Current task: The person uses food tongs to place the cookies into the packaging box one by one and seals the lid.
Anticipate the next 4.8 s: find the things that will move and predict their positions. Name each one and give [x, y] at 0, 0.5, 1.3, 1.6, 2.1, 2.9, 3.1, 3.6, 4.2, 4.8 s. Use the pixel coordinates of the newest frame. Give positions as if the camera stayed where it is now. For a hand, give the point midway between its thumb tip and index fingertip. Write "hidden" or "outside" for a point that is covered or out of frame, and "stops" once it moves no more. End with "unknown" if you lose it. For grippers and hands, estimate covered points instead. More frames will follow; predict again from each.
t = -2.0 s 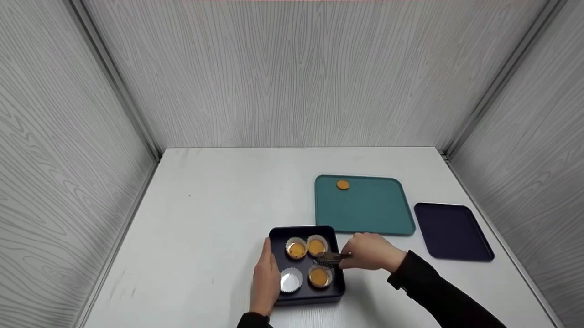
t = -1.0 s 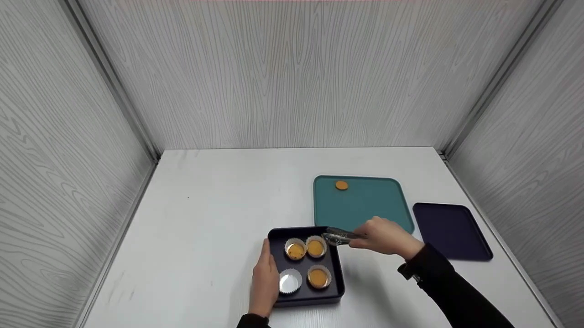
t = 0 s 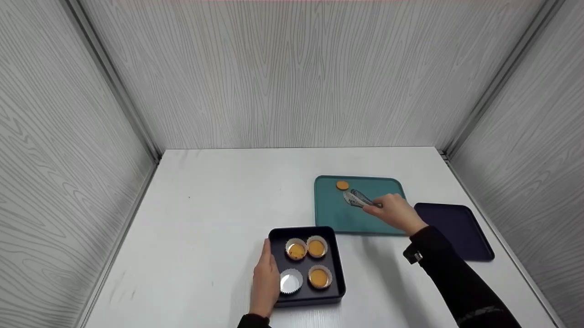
metal food tongs: [363, 200] [367, 193] [361, 187] [358, 186] [355, 187] [352, 190] [351, 189] [349, 190] stops
right hand: [367, 208] [365, 199] [362, 192] [356, 192] [354, 192] [348, 196] [348, 197] [347, 196] stops

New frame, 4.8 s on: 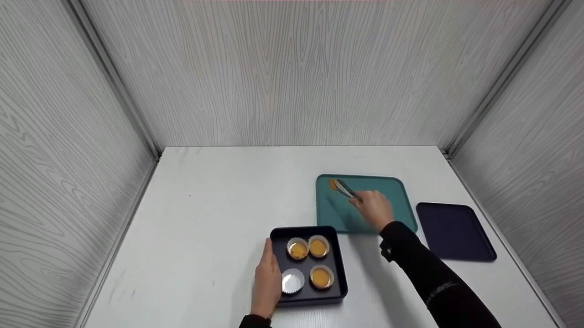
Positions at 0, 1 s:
metal food tongs: [349, 191] [341, 205]
round orange cookie: [334, 184] [317, 195]
right hand: [346, 198] [339, 211]

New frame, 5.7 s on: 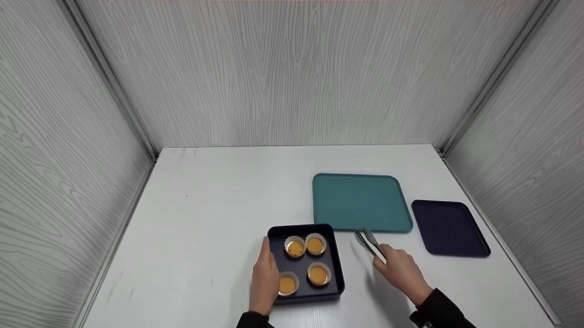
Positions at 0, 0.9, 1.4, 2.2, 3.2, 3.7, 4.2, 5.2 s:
metal food tongs: [373, 249] [367, 262] [372, 275] stops
dark blue square lid: [450, 228] [450, 228] [450, 228] [450, 228] [450, 228] [451, 228] [454, 218] [437, 192]
right hand: [373, 251] [369, 265] [369, 247] [411, 222] [427, 241] [428, 249] [439, 228] [427, 206]

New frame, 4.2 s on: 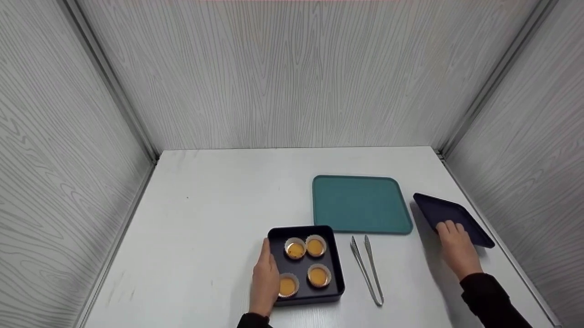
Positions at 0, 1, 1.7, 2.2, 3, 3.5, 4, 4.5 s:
dark blue square lid: [454, 220] [435, 193] [398, 195] [372, 199] [339, 212] [340, 223] [335, 215] [331, 213]
right hand: [438, 230] [426, 208] [393, 214] [367, 220] [337, 235] [336, 224] [358, 200] [358, 199]

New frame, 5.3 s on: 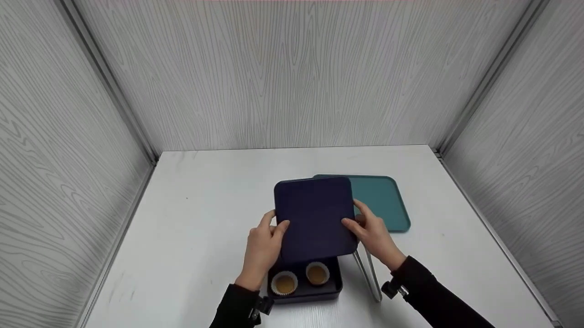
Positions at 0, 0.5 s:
dark blue square lid: [315, 220] [310, 236]
left hand: [282, 211] [275, 226]
right hand: [344, 205] [334, 220]

